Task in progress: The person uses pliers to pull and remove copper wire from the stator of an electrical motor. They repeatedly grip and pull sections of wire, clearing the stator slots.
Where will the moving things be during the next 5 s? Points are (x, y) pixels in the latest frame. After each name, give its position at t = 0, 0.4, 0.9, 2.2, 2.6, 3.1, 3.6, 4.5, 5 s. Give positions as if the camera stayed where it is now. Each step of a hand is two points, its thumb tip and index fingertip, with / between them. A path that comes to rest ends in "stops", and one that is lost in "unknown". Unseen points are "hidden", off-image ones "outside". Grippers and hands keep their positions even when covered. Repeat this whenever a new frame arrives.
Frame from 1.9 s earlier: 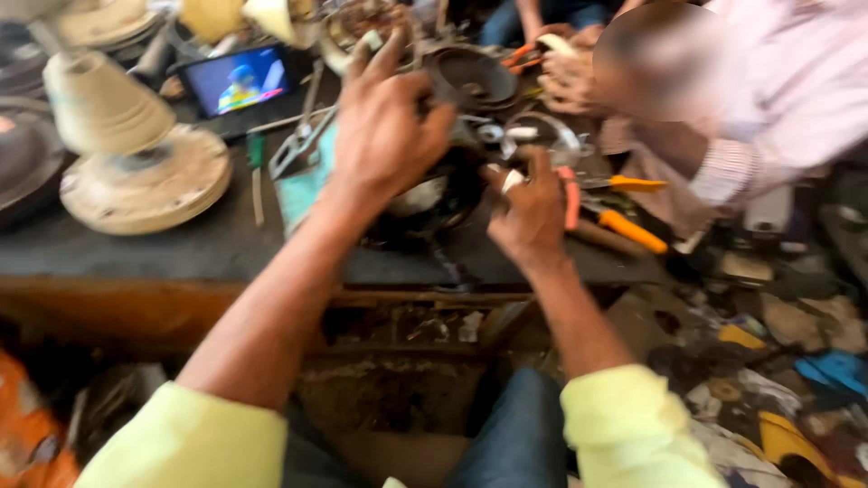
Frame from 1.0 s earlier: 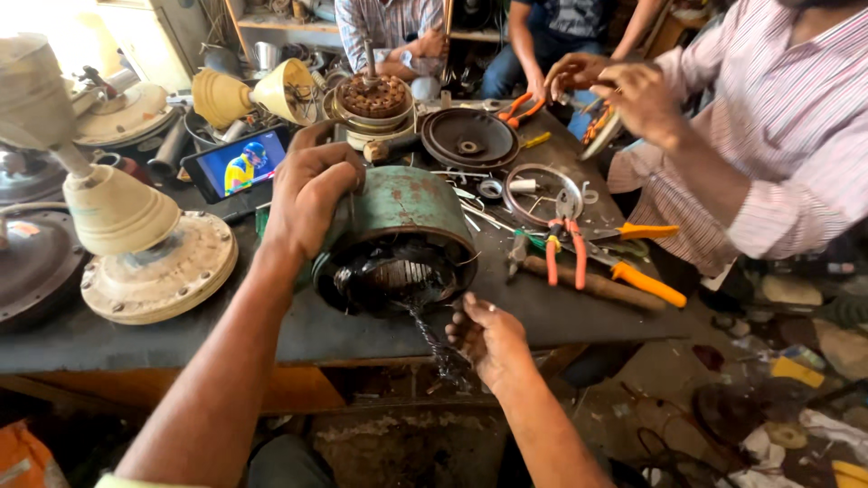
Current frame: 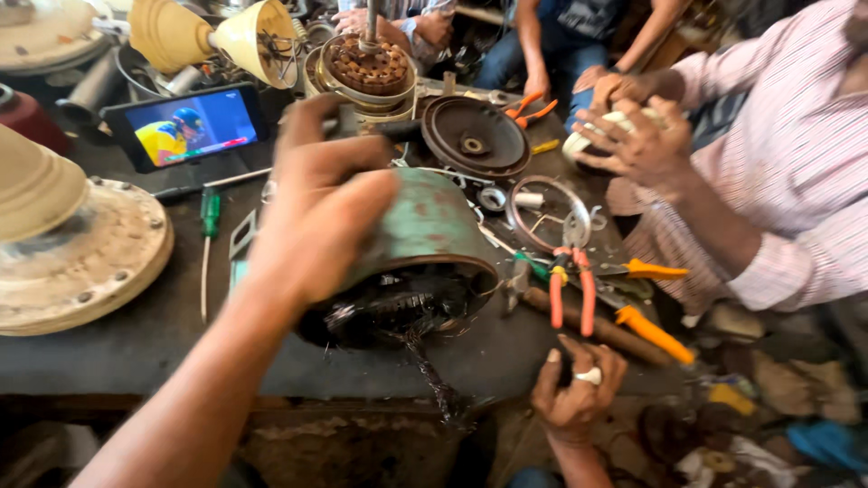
green electric motor stator housing: (396, 251) (400, 258) (409, 258) (396, 238) (362, 242) (411, 251) (418, 260) (401, 254) (411, 249)
red-handled pliers: (571, 271) (571, 271) (571, 271) (571, 271) (571, 271) (571, 271) (571, 271) (569, 396) (445, 350)
left hand: (386, 189)/(380, 194) (537, 181)/(516, 156) (533, 183)/(511, 155) (302, 193)/(312, 213) (233, 197)/(246, 233) (491, 179)/(479, 153) (511, 166)/(492, 142) (512, 165)/(497, 142) (521, 175)/(506, 155)
right hand: (555, 351)/(564, 336) (552, 350)/(559, 334) (550, 355)/(557, 340) (549, 361)/(552, 345) (551, 368)/(551, 350) (536, 353)/(548, 333) (535, 352)/(555, 338) (572, 398)/(556, 367) (485, 342)/(437, 321)

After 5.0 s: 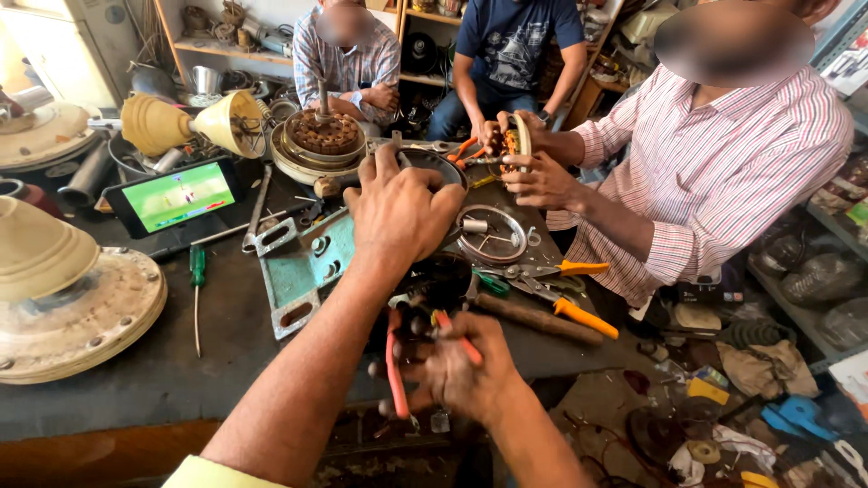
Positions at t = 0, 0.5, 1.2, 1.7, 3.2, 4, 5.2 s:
green electric motor stator housing: (380, 264) (379, 266) (369, 278) (372, 273) (366, 271) (375, 268) (392, 258)
red-handled pliers: (418, 339) (418, 330) (434, 347) (430, 333) (428, 359) (439, 368) (427, 403)
left hand: (453, 193)/(443, 181) (454, 190)/(440, 176) (448, 189)/(432, 178) (455, 186)/(440, 177) (454, 188)/(443, 179) (458, 191)/(448, 180) (480, 189)/(462, 183)
right hand: (449, 326)/(409, 319) (418, 316)/(405, 316) (444, 340)/(412, 334) (454, 328)/(435, 323) (448, 406)/(438, 367) (464, 388)/(460, 379) (436, 440)/(436, 403)

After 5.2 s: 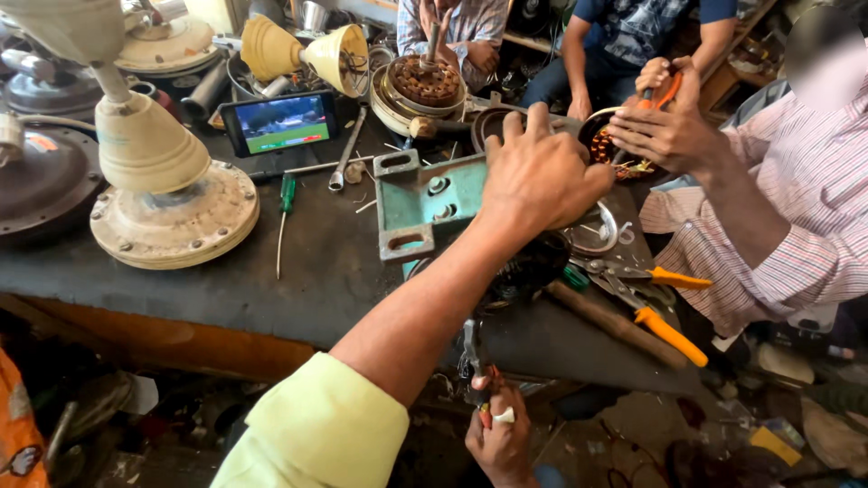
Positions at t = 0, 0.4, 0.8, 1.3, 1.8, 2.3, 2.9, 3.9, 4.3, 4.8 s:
green electric motor stator housing: (488, 228) (492, 229) (491, 229) (489, 232) (478, 227) (484, 237) (489, 229) (474, 216) (484, 222) (469, 232)
red-handled pliers: (481, 380) (498, 398) (547, 453) (536, 380) (501, 305) (490, 324) (674, 373) (505, 300) (501, 327) (518, 329)
left hand: (608, 173)/(584, 164) (607, 169)/(583, 158) (603, 164)/(584, 151) (596, 170)/(580, 154) (590, 173)/(576, 156) (591, 175)/(569, 157) (572, 163)/(562, 148) (587, 168)/(573, 157) (601, 169)/(575, 160) (577, 165)/(564, 150)
right hand: (482, 418)/(491, 383) (486, 451)/(505, 402) outside/(542, 431) (589, 440)/(544, 395) (535, 301)/(507, 292) (497, 367)/(506, 335) (637, 401)/(656, 387) (544, 291)/(519, 290) (506, 355)/(515, 310) (551, 348)/(523, 323)

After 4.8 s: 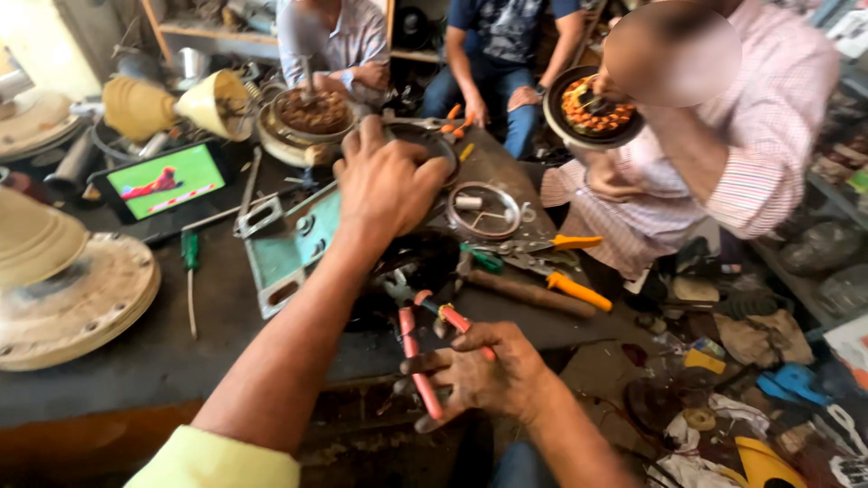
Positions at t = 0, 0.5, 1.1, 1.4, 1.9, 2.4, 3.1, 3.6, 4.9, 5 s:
green electric motor stator housing: (364, 251) (367, 253) (374, 248) (363, 252) (367, 248) (368, 248) (375, 248) (381, 253) (355, 270) (361, 267)
red-handled pliers: (425, 329) (415, 321) (423, 328) (420, 331) (419, 325) (420, 328) (421, 350) (438, 339) (406, 347) (406, 348)
left hand: (441, 169)/(431, 157) (446, 169)/(434, 158) (460, 162)/(445, 150) (444, 162)/(431, 152) (451, 168)/(434, 157) (457, 176)/(441, 165) (458, 175)/(443, 166) (450, 172)/(440, 162) (449, 180)/(433, 168) (448, 179)/(435, 167)
right hand: (456, 337)/(429, 322) (434, 334)/(431, 326) (430, 365)/(443, 346) (450, 323)/(425, 310) (421, 327)/(413, 325) (429, 330)/(418, 326) (428, 398)/(432, 370) (454, 348)/(456, 348) (437, 370)/(438, 347) (428, 370)/(428, 346)

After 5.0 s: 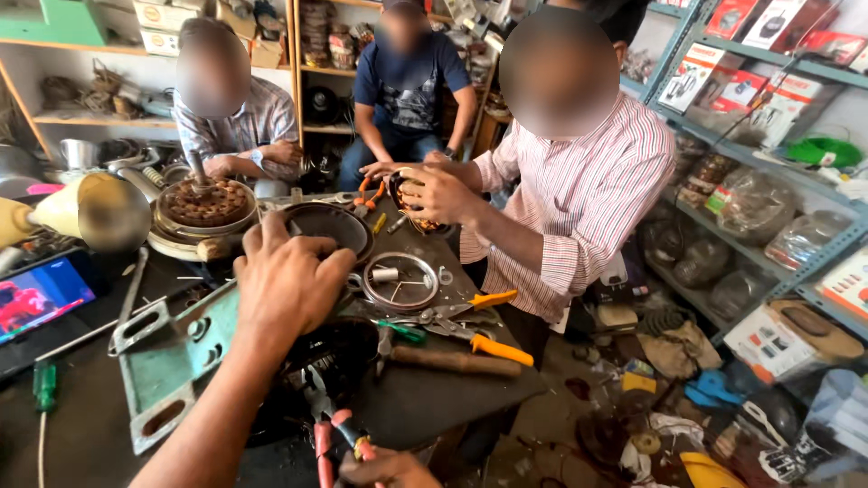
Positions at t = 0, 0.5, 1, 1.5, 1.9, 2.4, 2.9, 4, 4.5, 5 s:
green electric motor stator housing: (264, 363) (261, 339) (301, 330) (282, 369) (278, 356) (269, 351) (274, 349) (270, 356) (269, 351) (264, 357)
red-handled pliers: (338, 434) (341, 452) (370, 431) outside outside outside (322, 402) (348, 420) (341, 404) (325, 416)
right hand: (364, 454)/(362, 426) (400, 470)/(400, 431) (368, 477)/(388, 449) outside/(393, 478) outside (389, 467)/(351, 459) (341, 375)/(313, 385) (356, 436)/(330, 405) (369, 390)/(358, 400) (340, 459)/(340, 427)

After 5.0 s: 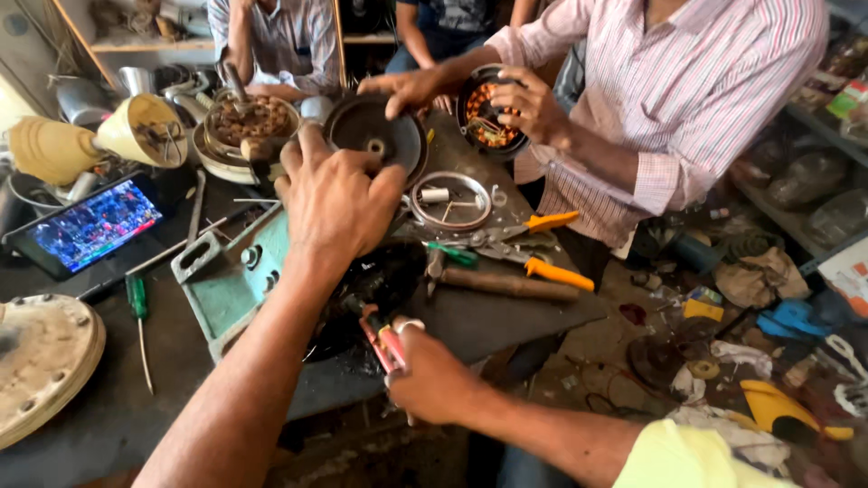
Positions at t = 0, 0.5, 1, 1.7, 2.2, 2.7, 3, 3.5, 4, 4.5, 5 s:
red-handled pliers: (381, 339) (391, 344) (372, 338) (391, 320) (399, 345) (395, 333) (389, 340) (400, 350) (383, 361) (399, 362) (396, 360)
left hand: (391, 174)/(378, 164) (381, 175)/(368, 161) (386, 179)/(370, 163) (373, 171)/(365, 158) (381, 172)/(372, 157) (384, 177)/(373, 164) (386, 177)/(378, 159) (383, 180)/(372, 169) (385, 174)/(375, 163) (374, 178)/(365, 165) (380, 180)/(369, 165)
right hand: (396, 379)/(396, 350) (413, 336)/(390, 332) (393, 388)/(391, 361) (386, 367)/(380, 341) (426, 358)/(396, 337) (420, 324)/(395, 322) (388, 364)/(386, 350) (420, 361)/(394, 336) (397, 412)/(399, 366) (426, 369)/(393, 348) (420, 403)/(415, 370)

